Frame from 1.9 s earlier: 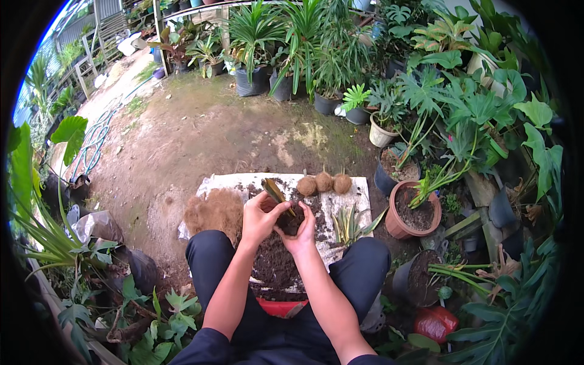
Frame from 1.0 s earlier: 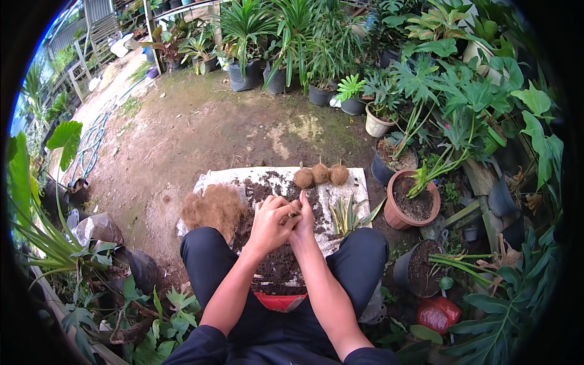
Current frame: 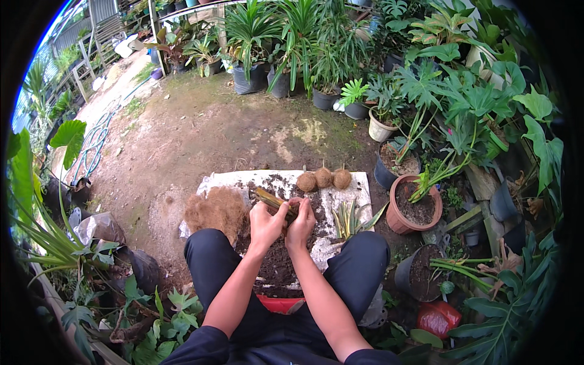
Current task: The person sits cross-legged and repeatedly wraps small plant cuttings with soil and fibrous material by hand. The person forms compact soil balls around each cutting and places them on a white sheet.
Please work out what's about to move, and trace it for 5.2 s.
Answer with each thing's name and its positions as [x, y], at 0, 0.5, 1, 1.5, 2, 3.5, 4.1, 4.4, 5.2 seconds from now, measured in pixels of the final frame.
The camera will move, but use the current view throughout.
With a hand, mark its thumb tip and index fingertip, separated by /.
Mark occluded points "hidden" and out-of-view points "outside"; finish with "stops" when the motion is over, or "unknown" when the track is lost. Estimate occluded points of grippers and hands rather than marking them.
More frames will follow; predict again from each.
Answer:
snake plant cutting with dark soil ball: [283, 208] [287, 211] [286, 207] [287, 214] [290, 213] [294, 208] [295, 212] [286, 206] [265, 204]
left hand: [286, 204]/[285, 207] [294, 211]/[290, 208] [291, 203]/[283, 206] [300, 213]/[291, 212] [298, 215]/[290, 214] [249, 174]/[247, 163] [297, 210]/[294, 200] [286, 201]/[279, 193] [263, 191]/[273, 198]
right hand: [309, 198]/[294, 202] [300, 197]/[298, 187] [314, 201]/[297, 198] [314, 195]/[296, 204] [300, 197]/[288, 203] [301, 205]/[289, 202] [298, 200]/[284, 200] [310, 193]/[292, 199] [292, 204]/[291, 189]

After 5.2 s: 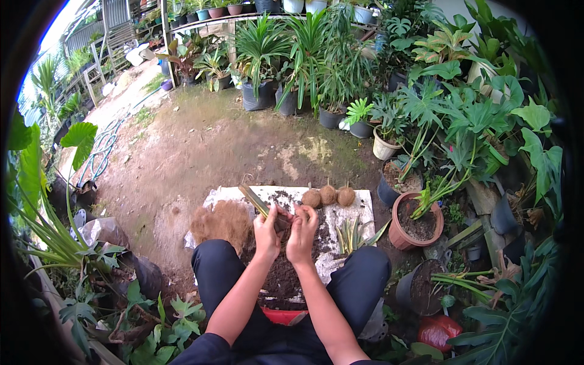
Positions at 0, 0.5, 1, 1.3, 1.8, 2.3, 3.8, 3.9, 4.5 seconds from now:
snake plant cutting with dark soil ball: [272, 217] [265, 218] [271, 221] [269, 220] [269, 220] [266, 221] [293, 223] [294, 222] [285, 225]
left hand: [271, 205]/[280, 212] [249, 203]/[267, 217] [249, 201]/[281, 220] [249, 203]/[272, 216] [246, 203]/[270, 216] [252, 204]/[268, 214] [296, 226]/[294, 217] [295, 226]/[293, 217] [292, 227]/[287, 221]
right hand: [298, 218]/[297, 205] [267, 231]/[266, 220] [267, 241]/[266, 225] [268, 237]/[266, 224] [268, 235]/[269, 219] [266, 237]/[265, 224] [312, 218]/[299, 214] [313, 218]/[300, 215] [312, 212]/[296, 218]

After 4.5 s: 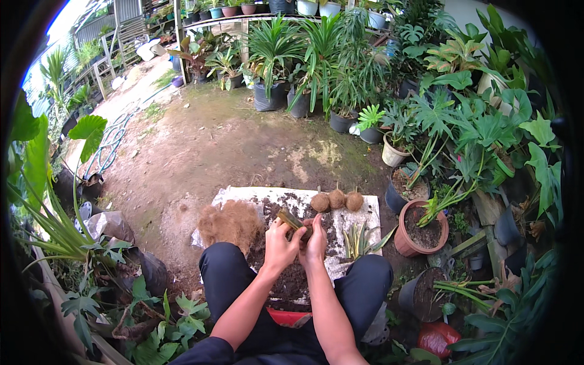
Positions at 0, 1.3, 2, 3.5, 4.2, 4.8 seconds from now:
snake plant cutting with dark soil ball: [297, 228] [303, 235] [282, 221] [293, 214] [269, 226] [262, 231]
left hand: [304, 231]/[300, 225] [311, 229]/[303, 228] [275, 214]/[287, 215] [290, 208]/[300, 209] [279, 213]/[278, 227] [254, 223]/[266, 228]
right hand: [324, 216]/[308, 221] [322, 217]/[306, 222] [294, 218]/[288, 206] [300, 212]/[303, 197] [296, 277]/[304, 276] [279, 273]/[292, 259]

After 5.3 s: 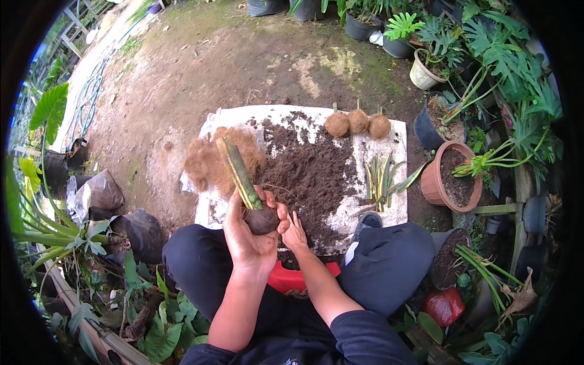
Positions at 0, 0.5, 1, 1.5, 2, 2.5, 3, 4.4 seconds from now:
snake plant cutting with dark soil ball: [253, 203] [272, 201] [278, 189] [292, 191] [280, 187] [286, 189] stops
left hand: [234, 189]/[258, 197] [232, 180]/[280, 196] [252, 170]/[277, 181] [275, 174]/[290, 172] [256, 173]/[276, 160] [271, 178]/[290, 182] [272, 177]/[289, 178] [255, 175]/[280, 183]
right hand: [284, 231]/[282, 216] [289, 218]/[289, 213] [320, 152]/[306, 165] [312, 173]/[293, 179] [269, 208]/[259, 184] [287, 195]/[281, 171] [285, 199]/[290, 161] [275, 211]/[276, 199]

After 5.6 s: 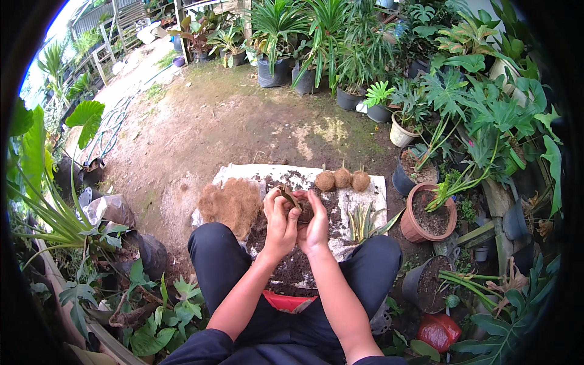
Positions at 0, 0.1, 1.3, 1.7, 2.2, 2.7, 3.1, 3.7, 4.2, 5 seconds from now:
snake plant cutting with dark soil ball: [298, 207] [300, 208] [267, 207] [268, 207] [269, 207] [275, 207] [272, 210] [271, 207] [305, 217] [264, 208]
left hand: [300, 210]/[295, 201] [303, 213]/[298, 203] [271, 199]/[270, 195] [268, 194]/[278, 202] [250, 194]/[274, 200] [260, 195]/[282, 197] [257, 200]/[272, 202] [257, 195]/[278, 198] [311, 223]/[309, 210] [251, 204]/[270, 198]
right hand: [317, 193]/[299, 197] [315, 193]/[298, 205] [299, 196]/[286, 184] [279, 206]/[273, 194] [273, 209]/[273, 193] [273, 214]/[271, 202] [263, 221]/[264, 211] [296, 205]/[285, 188] [319, 192]/[303, 202] [274, 212]/[273, 189]

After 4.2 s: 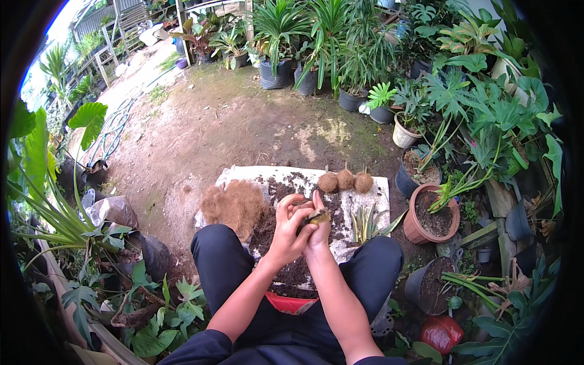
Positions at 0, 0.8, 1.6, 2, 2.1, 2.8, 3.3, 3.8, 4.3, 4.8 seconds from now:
snake plant cutting with dark soil ball: [307, 219] [266, 209] [264, 215] [266, 216] [267, 215] [283, 210] [285, 213] [287, 210] [286, 214] [287, 216]
left hand: [313, 225]/[311, 211] [253, 206]/[272, 200] [241, 201]/[268, 211] [243, 202]/[278, 210] [240, 202]/[274, 204] [265, 194]/[290, 194] [261, 196]/[291, 202] [267, 197]/[297, 203] [265, 202]/[289, 209] [267, 199]/[294, 209]
right hand: [321, 194]/[305, 203] [276, 214]/[275, 191] [270, 217]/[263, 201] [275, 215]/[273, 195] [283, 210]/[276, 192] [291, 207]/[287, 193] [282, 216]/[278, 207] [288, 212]/[281, 214] [280, 219]/[282, 216] [277, 221]/[279, 218]

